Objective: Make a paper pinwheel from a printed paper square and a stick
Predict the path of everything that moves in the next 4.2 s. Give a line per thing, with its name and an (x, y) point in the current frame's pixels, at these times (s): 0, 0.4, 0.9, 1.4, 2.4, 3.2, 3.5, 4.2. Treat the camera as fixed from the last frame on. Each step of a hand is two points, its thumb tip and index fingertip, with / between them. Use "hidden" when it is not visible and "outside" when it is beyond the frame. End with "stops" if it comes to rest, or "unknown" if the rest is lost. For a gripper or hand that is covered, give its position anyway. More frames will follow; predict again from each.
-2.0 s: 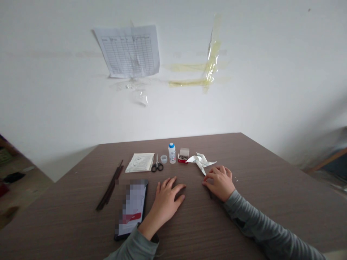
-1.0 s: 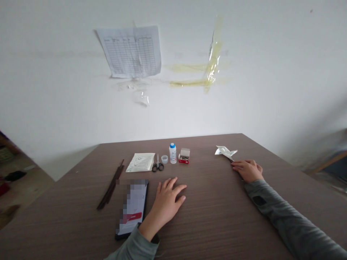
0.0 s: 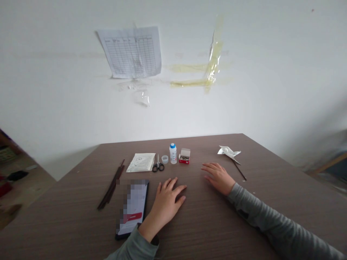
left hand: (181, 197)/(186, 187) (181, 197)/(186, 187) (179, 196)/(183, 188) (154, 172)/(158, 170) (144, 167)/(147, 170) (145, 167)/(146, 170) (145, 167)/(147, 170) (144, 162)/(147, 166)
right hand: (207, 175)/(199, 170) (195, 181)/(187, 174) stops

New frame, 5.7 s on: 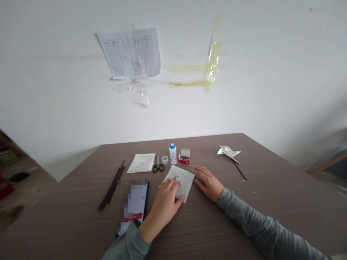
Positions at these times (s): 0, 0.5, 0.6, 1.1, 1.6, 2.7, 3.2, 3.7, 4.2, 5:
printed paper square: (178, 182) (183, 189) (184, 189) (185, 188) (185, 188) (185, 188) (185, 188) (185, 188) (185, 187) (185, 181)
left hand: (179, 195)/(181, 185) (181, 193)/(185, 182) (181, 193)/(185, 181) (179, 193)/(177, 180) (179, 192)/(181, 180) (177, 193)/(175, 180) (178, 193)/(177, 179) (176, 196)/(182, 185) (177, 202)/(180, 186) (172, 188)/(175, 194)
right hand: (194, 180)/(187, 174) (187, 191)/(178, 180) (187, 192)/(177, 180) (197, 184)/(188, 174) (190, 186)/(181, 176) (194, 188)/(190, 173) (195, 188)/(191, 171) (197, 188)/(188, 187) (200, 192)/(189, 186) (197, 181)/(197, 187)

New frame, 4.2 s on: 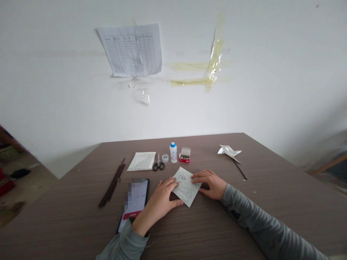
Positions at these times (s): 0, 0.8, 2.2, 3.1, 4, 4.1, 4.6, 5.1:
left hand: (177, 200)/(180, 184) (172, 186)/(175, 192) (172, 185)/(177, 185) stops
right hand: (200, 190)/(189, 184) (197, 179)/(197, 185) (195, 181)/(193, 183) (194, 182)/(194, 186) (194, 183)/(195, 188) stops

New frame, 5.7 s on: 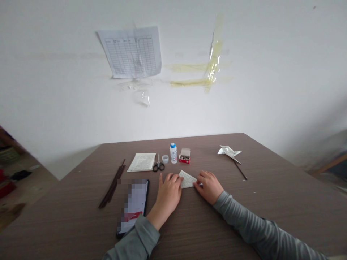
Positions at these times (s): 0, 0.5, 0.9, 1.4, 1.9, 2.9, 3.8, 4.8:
right hand: (196, 182)/(196, 187) (192, 182)/(194, 183) (188, 185)/(192, 180) (197, 184)/(198, 174) unknown

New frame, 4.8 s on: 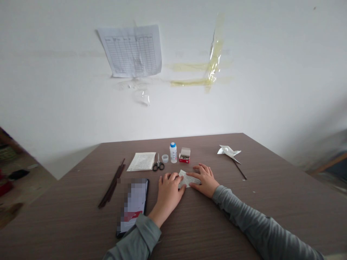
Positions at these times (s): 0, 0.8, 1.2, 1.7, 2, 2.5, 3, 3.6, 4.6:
left hand: (181, 185)/(184, 179) (175, 187)/(180, 181) (169, 188)/(177, 183) (162, 190)/(170, 180) (165, 185)/(172, 179) (180, 186)/(181, 181) (181, 187)/(181, 181) (173, 188)/(178, 181) (162, 189)/(170, 182)
right hand: (189, 185)/(185, 175) (190, 185)/(185, 176) (190, 185)/(186, 175) (191, 185)/(186, 175) (191, 185)/(185, 176) (189, 187)/(184, 180) (186, 189)/(184, 180) (197, 187)/(191, 178) (208, 187)/(197, 179)

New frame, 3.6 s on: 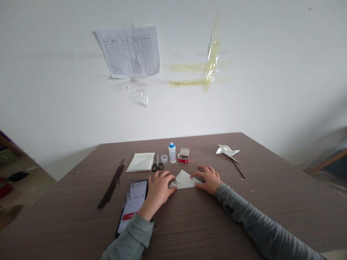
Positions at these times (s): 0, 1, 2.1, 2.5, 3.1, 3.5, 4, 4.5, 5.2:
left hand: (172, 188)/(176, 181) (161, 189)/(168, 182) (180, 184)/(179, 181) (181, 184)/(179, 179) (176, 185)/(177, 178) (169, 186)/(172, 180) (163, 187)/(170, 180) (172, 183)/(176, 176) (180, 183)/(180, 178)
right hand: (195, 187)/(190, 178) (206, 186)/(195, 179) (186, 184)/(186, 178) (184, 186)/(185, 177) (189, 185)/(186, 174) (199, 184)/(193, 172) (205, 183)/(196, 177) (199, 181)/(191, 172) (186, 184)/(186, 175)

